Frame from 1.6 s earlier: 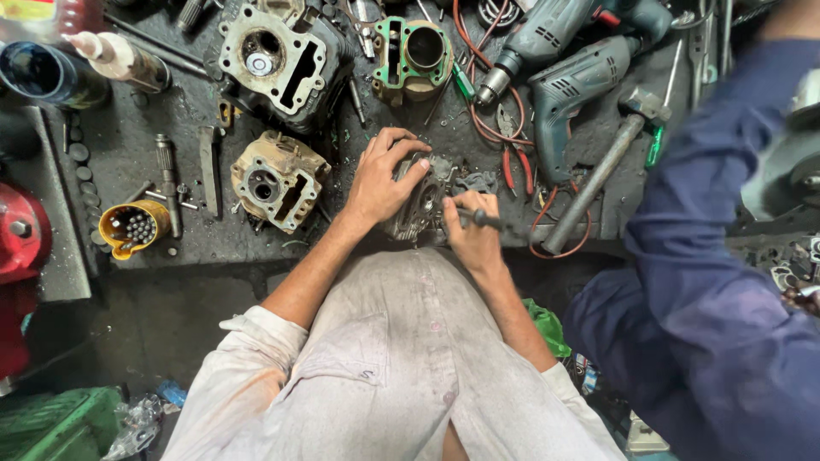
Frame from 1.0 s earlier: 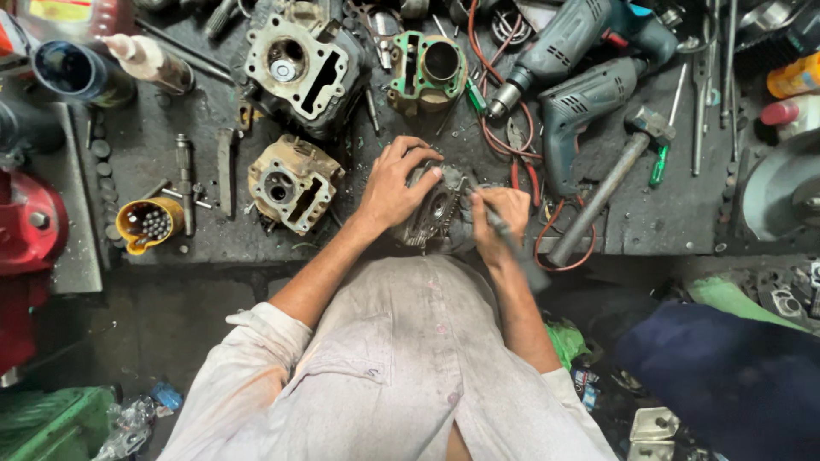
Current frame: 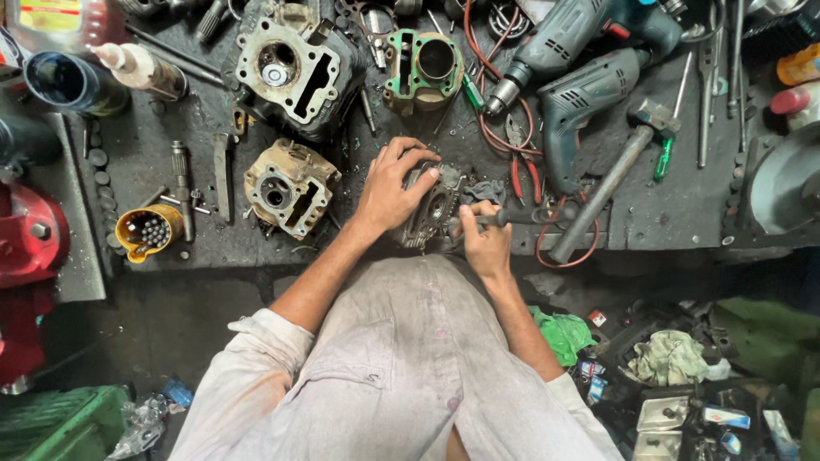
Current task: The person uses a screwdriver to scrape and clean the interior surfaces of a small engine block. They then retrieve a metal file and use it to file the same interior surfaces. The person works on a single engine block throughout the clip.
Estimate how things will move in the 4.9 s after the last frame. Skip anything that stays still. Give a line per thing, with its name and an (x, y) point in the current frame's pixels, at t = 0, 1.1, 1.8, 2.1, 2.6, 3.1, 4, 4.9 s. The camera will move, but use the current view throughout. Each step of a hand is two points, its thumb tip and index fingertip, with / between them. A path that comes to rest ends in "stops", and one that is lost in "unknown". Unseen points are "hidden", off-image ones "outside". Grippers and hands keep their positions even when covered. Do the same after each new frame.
dark metal scraping tool: (495, 219) (502, 256) (532, 239) (514, 230) (512, 236) (497, 241) (496, 214) (504, 225)
right hand: (466, 210)/(464, 220) (465, 211)/(467, 217) (482, 194)/(490, 200) (465, 210)/(473, 221) (464, 211)/(472, 221) (454, 214)/(464, 222) (458, 198)/(466, 209) (459, 203)/(467, 215)

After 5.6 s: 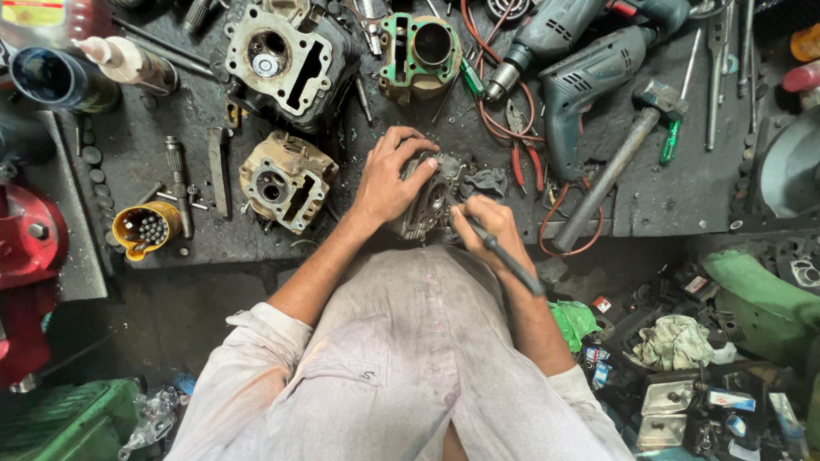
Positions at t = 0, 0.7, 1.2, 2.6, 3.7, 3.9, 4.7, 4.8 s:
dark metal scraping tool: (497, 250) (490, 252) (502, 245) (470, 251) (502, 236) (500, 226) (507, 228) (500, 236)
right hand: (453, 209)/(461, 213) (456, 208)/(459, 213) (460, 207)/(463, 214) (448, 212)/(455, 215) (456, 209)/(465, 206) (461, 201)/(471, 199) (456, 211)/(467, 207) (454, 209)/(466, 207)

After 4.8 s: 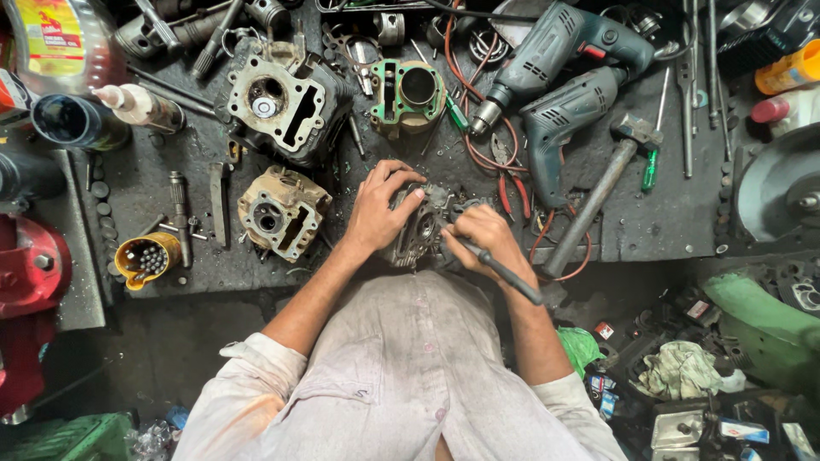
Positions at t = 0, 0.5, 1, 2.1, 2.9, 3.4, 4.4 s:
dark metal scraping tool: (489, 261) (482, 266) (502, 249) (484, 240) (492, 226) (506, 231) (498, 221)
right hand: (445, 236)/(457, 234) (441, 236)/(456, 238) (452, 227)/(456, 233) (444, 226)/(452, 237) (445, 220)/(452, 233) (458, 217)/(462, 228) (448, 221)/(456, 235)

